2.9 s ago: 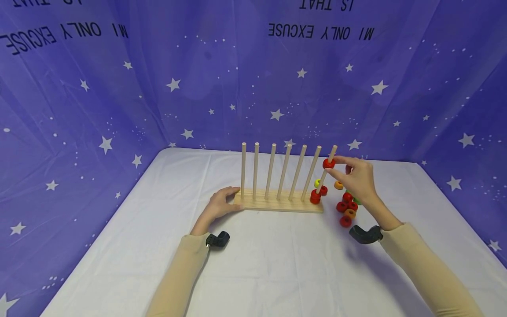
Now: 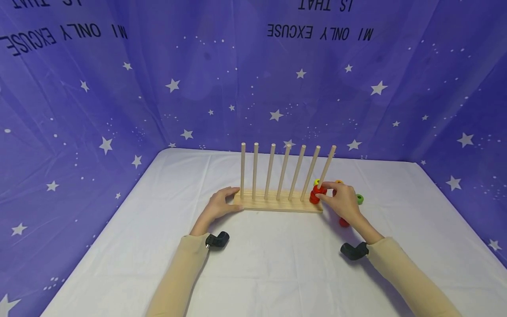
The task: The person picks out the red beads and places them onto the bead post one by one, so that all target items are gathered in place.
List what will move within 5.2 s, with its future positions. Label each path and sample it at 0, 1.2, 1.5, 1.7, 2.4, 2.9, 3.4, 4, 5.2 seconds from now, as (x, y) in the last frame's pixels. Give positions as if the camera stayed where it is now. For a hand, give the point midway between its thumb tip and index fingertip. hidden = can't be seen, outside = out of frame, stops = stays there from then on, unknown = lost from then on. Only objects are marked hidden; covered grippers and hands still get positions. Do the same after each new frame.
red wooden bead: (324, 190) (324, 190) (324, 190) (324, 190) (324, 190) (324, 189) (324, 190) (328, 188) (333, 175)
right hand: (319, 191) (328, 188) (327, 188) (325, 188) (323, 190) (323, 191) (324, 192) (328, 188) (333, 175)

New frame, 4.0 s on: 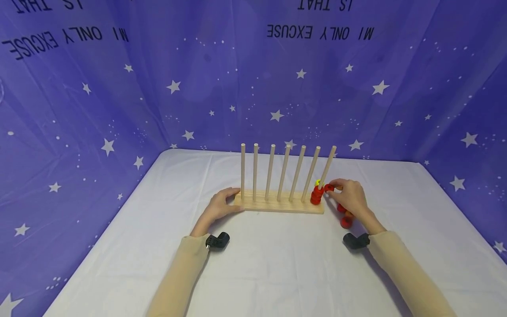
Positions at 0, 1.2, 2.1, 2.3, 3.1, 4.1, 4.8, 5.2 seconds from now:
red wooden bead: (329, 188) (333, 175) (336, 166) (337, 163) (342, 150) (336, 146) (335, 149) (334, 151)
right hand: (329, 188) (334, 176) (336, 166) (338, 163) (345, 150) (337, 145) (335, 148) (334, 151)

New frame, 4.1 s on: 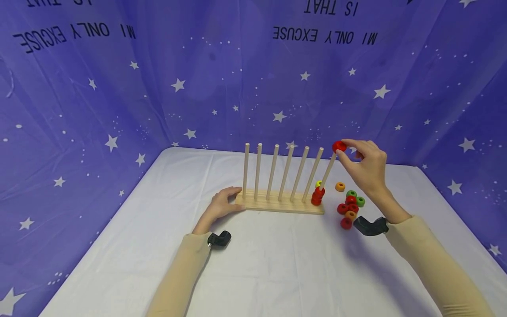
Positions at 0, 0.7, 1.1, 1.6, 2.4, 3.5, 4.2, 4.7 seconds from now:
red wooden bead: (339, 147) (337, 150) (336, 153) (334, 156) (330, 165) (324, 180) (322, 186) (321, 187)
right hand: (340, 146) (338, 149) (336, 152) (335, 156) (331, 165) (324, 181) (321, 188) (322, 189)

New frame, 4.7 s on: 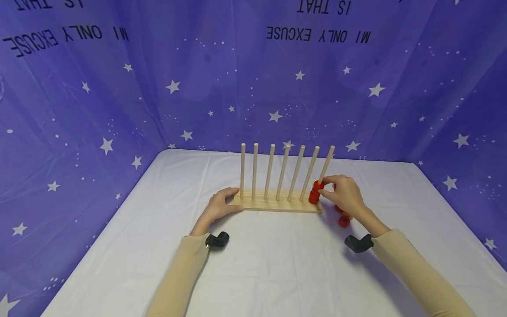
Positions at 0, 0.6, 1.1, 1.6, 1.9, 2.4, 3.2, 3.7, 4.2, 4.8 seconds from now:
red wooden bead: (338, 209) (338, 209) (338, 209) (338, 209) (338, 209) (339, 207) (338, 206) (340, 204) (340, 197) (341, 187)
right hand: (319, 187) (330, 189) (342, 197) (341, 204) (341, 206) (340, 207) (338, 207) (339, 205) (339, 198) (340, 187)

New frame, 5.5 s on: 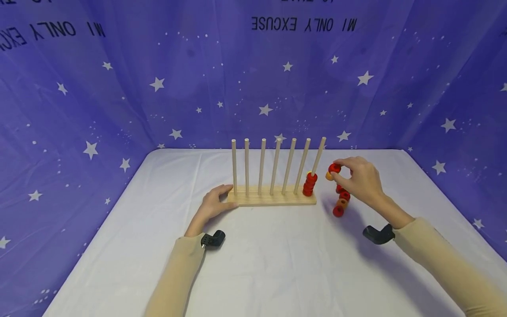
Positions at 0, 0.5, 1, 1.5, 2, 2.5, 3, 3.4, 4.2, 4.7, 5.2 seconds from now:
red wooden bead: (334, 169) (335, 158) (335, 145) (331, 138) (326, 135) (324, 140) (323, 140) (322, 143) (320, 152) (317, 160) (316, 164)
right hand: (333, 168) (334, 158) (334, 145) (329, 138) (324, 135) (322, 138) (321, 140) (321, 141) (318, 152) (315, 161) (314, 164)

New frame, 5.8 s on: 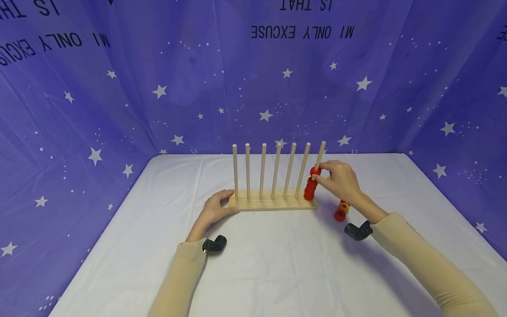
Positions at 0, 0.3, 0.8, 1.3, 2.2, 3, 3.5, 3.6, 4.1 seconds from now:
right hand: (314, 174) (313, 176) (313, 178) (318, 179) (348, 192) (349, 200) stops

